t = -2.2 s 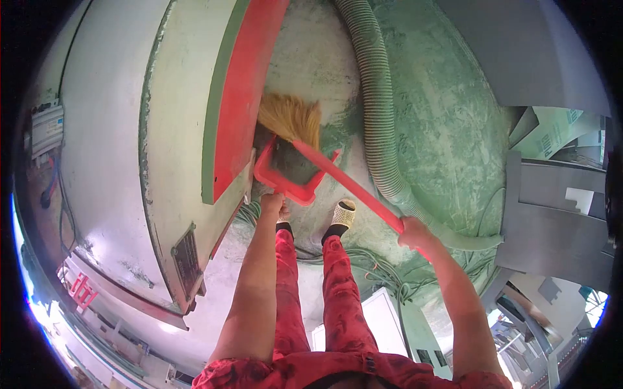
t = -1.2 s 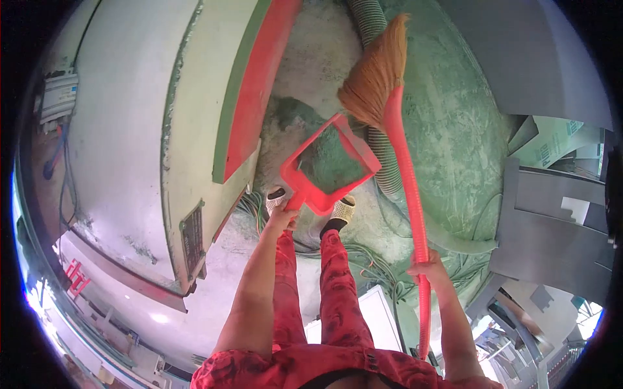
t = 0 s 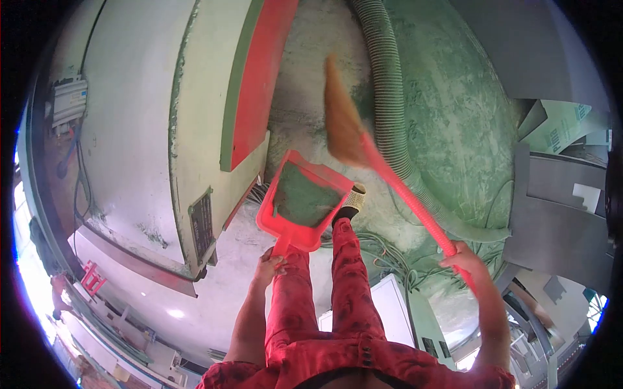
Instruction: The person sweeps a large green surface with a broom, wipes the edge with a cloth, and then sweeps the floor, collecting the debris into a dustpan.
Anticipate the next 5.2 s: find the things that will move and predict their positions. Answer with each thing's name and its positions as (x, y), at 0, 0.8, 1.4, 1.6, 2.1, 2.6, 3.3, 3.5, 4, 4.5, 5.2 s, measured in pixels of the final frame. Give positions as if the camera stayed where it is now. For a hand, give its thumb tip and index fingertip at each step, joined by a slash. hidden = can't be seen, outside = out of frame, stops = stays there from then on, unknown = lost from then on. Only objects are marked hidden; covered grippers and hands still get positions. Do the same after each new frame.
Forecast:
straw broom with red handle: (389, 177) (399, 159) (391, 124) (384, 140) (382, 145) (379, 160) (376, 165) (392, 143) (360, 171) (448, 182) (482, 287)
red plastic dustpan: (304, 200) (308, 172) (315, 129) (316, 123) (316, 121) (315, 120) (310, 122) (311, 129) (304, 135) (341, 127) outside
left hand: (280, 256)/(280, 248) (289, 216)/(288, 211) (296, 154)/(296, 157) (296, 140)/(294, 144) (293, 139)/(292, 142) (297, 140)/(294, 144) (290, 144)/(288, 146) (288, 150)/(288, 154) (288, 159)/(287, 162) (308, 181)/(308, 176) outside
right hand: (441, 262)/(445, 253) (464, 235)/(470, 221) (419, 201)/(430, 192) (420, 214)/(426, 206) (413, 243)/(422, 233) (395, 252)/(404, 245) (401, 272)/(405, 257) (411, 239)/(416, 225) (419, 265)/(421, 252) (432, 299)/(439, 290) (468, 325)/(472, 302)

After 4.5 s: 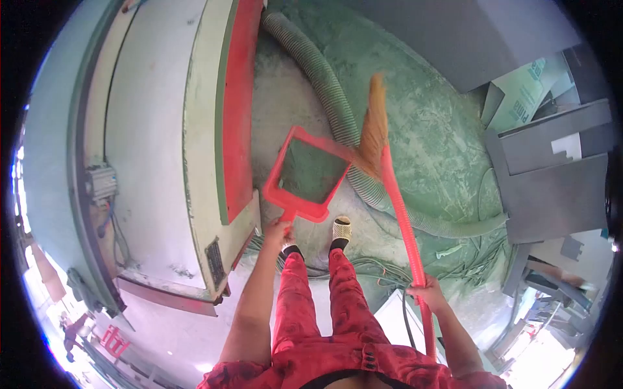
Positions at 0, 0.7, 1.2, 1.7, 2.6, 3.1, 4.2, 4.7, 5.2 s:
straw broom with red handle: (394, 194) (438, 268) (464, 270) (371, 295) (407, 276) (422, 279) (465, 305) (508, 300) (489, 305)
red plastic dustpan: (307, 175) (268, 100) (152, 139) (147, 209) (150, 205) stops
left hand: (288, 222)/(288, 219) (225, 317)/(235, 294) (134, 318)/(141, 303) (139, 324)/(145, 312) outside unknown
right hand: (408, 291)/(413, 283) (440, 304)/(439, 284) (459, 299)/(455, 285) (391, 330)/(383, 303) (423, 320)/(423, 302) (433, 320)/(432, 304) (475, 347)/(473, 326) (499, 344)/(505, 321) (484, 333)/(487, 317)

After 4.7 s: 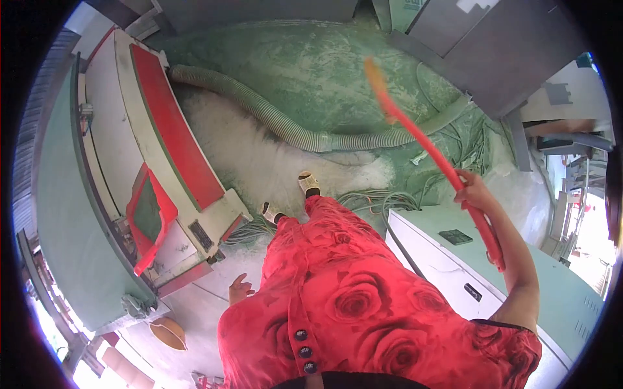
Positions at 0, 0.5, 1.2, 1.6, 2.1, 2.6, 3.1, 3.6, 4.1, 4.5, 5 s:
straw broom with red handle: (431, 151) (428, 168) (255, 122) (266, 91) (218, 70) (211, 58) (176, 46) (183, 52) (184, 62) (231, 65) (238, 68)
left hand: (246, 285)/(244, 274) (245, 282)/(241, 270) (225, 252)/(223, 239) (182, 231)/(179, 215) (164, 211)/(163, 197) (156, 205)/(154, 191) (160, 204)/(156, 192) (158, 210)/(157, 201) (126, 178)/(123, 164) (132, 197)/(127, 183) (136, 211)/(129, 195)
right hand: (456, 200)/(453, 174) (442, 198)/(440, 182) (305, 145)/(294, 125) (299, 105)/(296, 96) (250, 85)/(248, 72) (230, 60)/(231, 57) (193, 50)/(195, 47) (192, 56)/(195, 58) (200, 67)/(203, 60) (241, 81)/(244, 69) (256, 97)/(260, 77)

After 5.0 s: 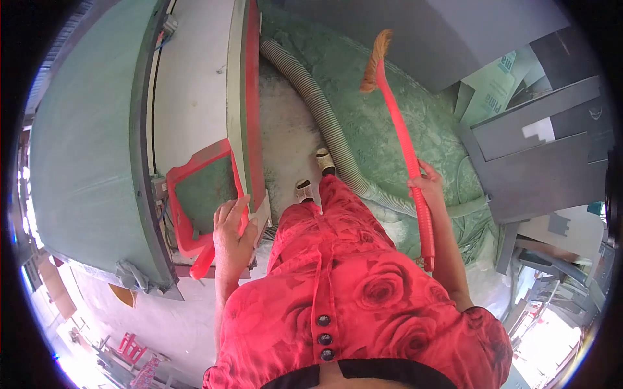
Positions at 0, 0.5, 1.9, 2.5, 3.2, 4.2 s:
straw broom with red handle: (404, 139) (389, 132) (416, 177) (353, 180) (411, 186) (424, 256)
left hand: (251, 224)/(245, 198) (231, 234)/(222, 213) (308, 242)/(306, 221) (307, 252)/(305, 232) (323, 245)/(322, 226) (343, 224)/(351, 209)
right hand: (411, 180)/(414, 159) (399, 171)/(402, 148) (434, 210)/(430, 194) (376, 204)/(367, 189) (426, 221)/(424, 201) (415, 267)/(416, 268)

